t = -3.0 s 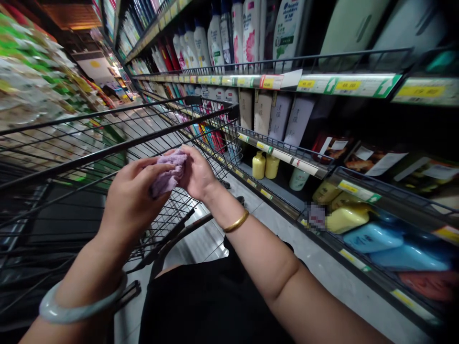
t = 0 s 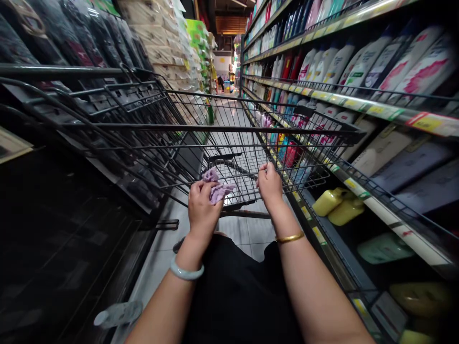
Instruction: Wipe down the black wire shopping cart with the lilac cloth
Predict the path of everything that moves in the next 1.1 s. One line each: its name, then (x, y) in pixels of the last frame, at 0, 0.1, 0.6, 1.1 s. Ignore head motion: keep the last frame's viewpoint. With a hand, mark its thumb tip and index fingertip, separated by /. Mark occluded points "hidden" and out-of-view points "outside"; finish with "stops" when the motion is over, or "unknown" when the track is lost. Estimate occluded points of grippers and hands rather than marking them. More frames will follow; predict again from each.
lilac cloth: (217, 186) (212, 182) (201, 180) (180, 177)
left hand: (218, 194)/(217, 183) (213, 190)/(211, 179) (201, 187)/(196, 177) (185, 185)/(176, 176)

